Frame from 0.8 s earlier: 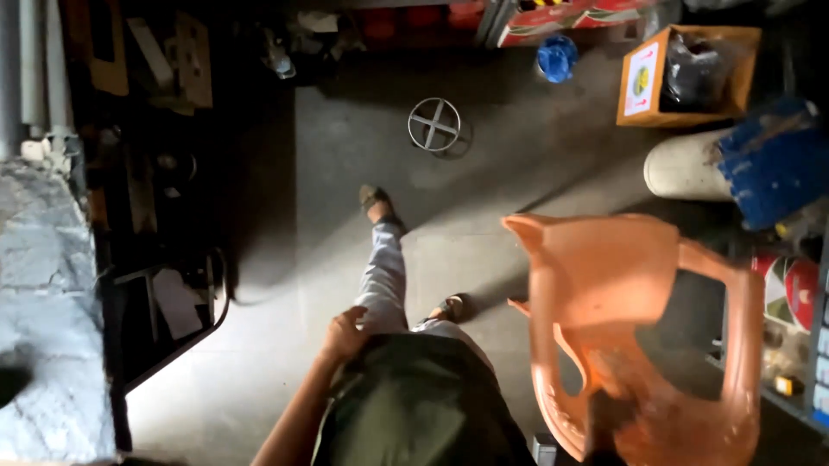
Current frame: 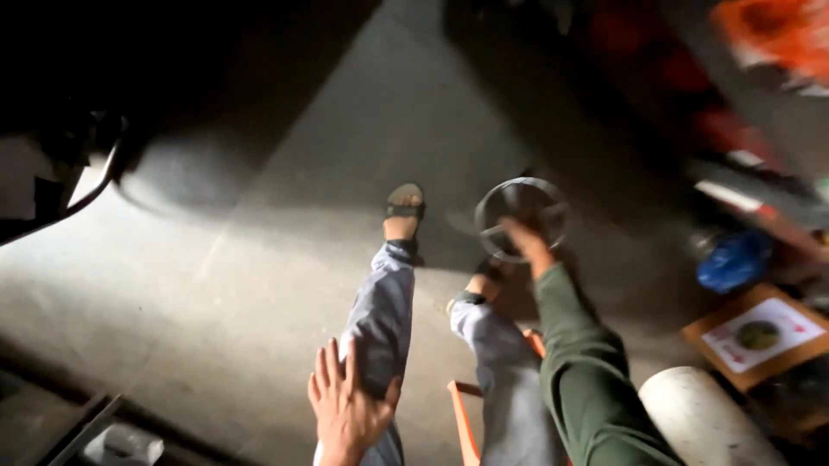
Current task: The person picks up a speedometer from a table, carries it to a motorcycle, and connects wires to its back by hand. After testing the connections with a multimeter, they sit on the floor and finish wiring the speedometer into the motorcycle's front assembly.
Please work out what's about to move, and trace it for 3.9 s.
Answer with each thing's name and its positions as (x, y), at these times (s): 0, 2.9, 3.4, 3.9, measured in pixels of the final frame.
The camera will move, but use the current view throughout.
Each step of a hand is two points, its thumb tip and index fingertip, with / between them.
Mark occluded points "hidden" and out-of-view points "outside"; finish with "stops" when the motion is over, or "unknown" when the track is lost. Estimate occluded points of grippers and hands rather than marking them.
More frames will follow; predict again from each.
right hand: (492, 232)/(487, 228) outside unknown

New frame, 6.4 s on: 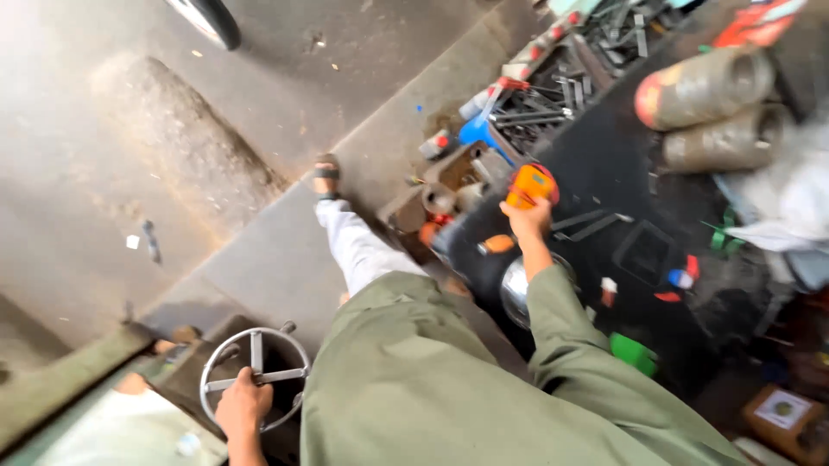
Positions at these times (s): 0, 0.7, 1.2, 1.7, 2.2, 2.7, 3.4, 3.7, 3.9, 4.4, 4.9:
metal ring stand with cross spokes: (255, 378) (182, 92) (245, 54) (297, 104) (276, 72) outside outside hidden hidden hidden hidden
orange multimeter with leads: (532, 189) (498, 138) hidden hidden hidden hidden hidden hidden hidden hidden hidden
motorcycle: (207, 19) (207, 19) (207, 19) (207, 19) (207, 19) (207, 19) (207, 19) (169, 12) outside outside outside
left hand: (263, 384)/(254, 374) (183, 104)/(184, 103) (245, 55)/(249, 62) (299, 108)/(298, 109) (260, 99)/(257, 92) (185, 32)/(183, 37) outside outside outside outside outside
right hand: (507, 204)/(538, 197) (324, 106)/(330, 102) (296, 14)/(305, 22) outside outside outside outside outside outside outside outside

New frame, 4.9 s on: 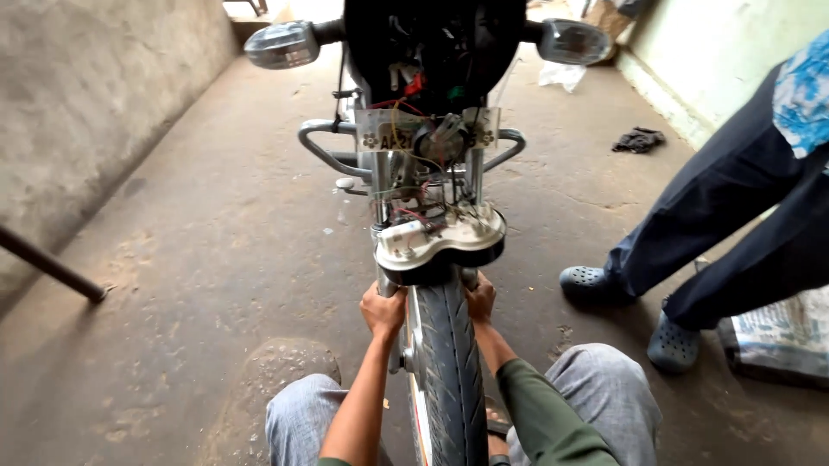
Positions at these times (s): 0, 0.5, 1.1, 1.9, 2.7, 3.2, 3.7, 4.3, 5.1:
motorcycle: (430, 188) (423, 193) (429, 200) (420, 172) stops
bunch of thin colored wires: (434, 181) (434, 181) (434, 181) (457, 199) (450, 201) (426, 203) (485, 238) (518, 257) (544, 267)
left hand: (401, 286)/(390, 286) (398, 288)/(388, 286) (388, 302)/(374, 290) (413, 225)/(405, 202) (396, 210)/(394, 215) (393, 215)/(393, 226) (446, 266)/(398, 249) (460, 251)/(426, 258) (451, 260)/(437, 234)
right hand: (455, 276)/(464, 271) (459, 274)/(465, 274) (457, 287)/(467, 278) (480, 211)/(472, 208) (488, 211)/(485, 222) (496, 211)/(492, 202) (479, 216)/(479, 206) (492, 245)/(484, 238) (524, 254)/(519, 261)

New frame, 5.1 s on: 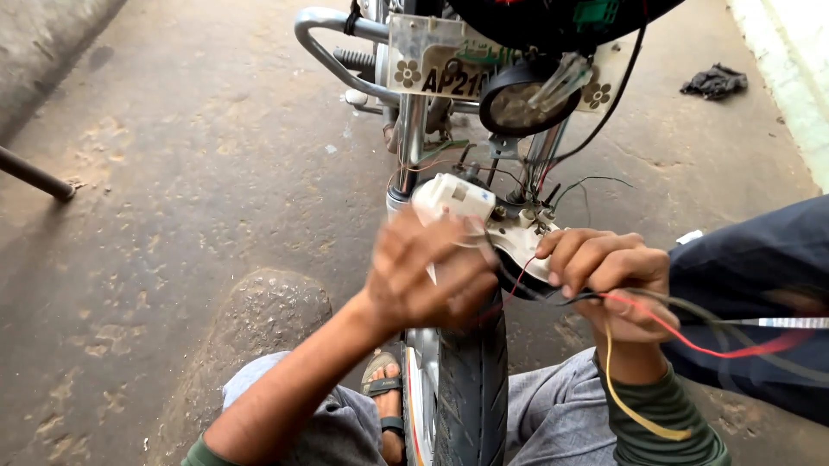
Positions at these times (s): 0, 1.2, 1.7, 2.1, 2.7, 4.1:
white and black speedometer: (492, 233) (484, 228) (477, 223) (479, 232) stops
bunch of thin colored wires: (622, 311) (622, 285) (528, 274) (512, 279) (509, 272) (511, 267)
left hand: (493, 277)/(482, 245) (478, 294)/(468, 252) (516, 252)/(526, 247) (471, 246)/(483, 243) (495, 280)/(501, 264) (483, 259)/(489, 256)
right hand: (611, 309)/(594, 304) (609, 270)/(572, 295) (533, 325)/(518, 284) (523, 291)/(526, 275) (518, 289)/(517, 265) (548, 266)/(543, 263)

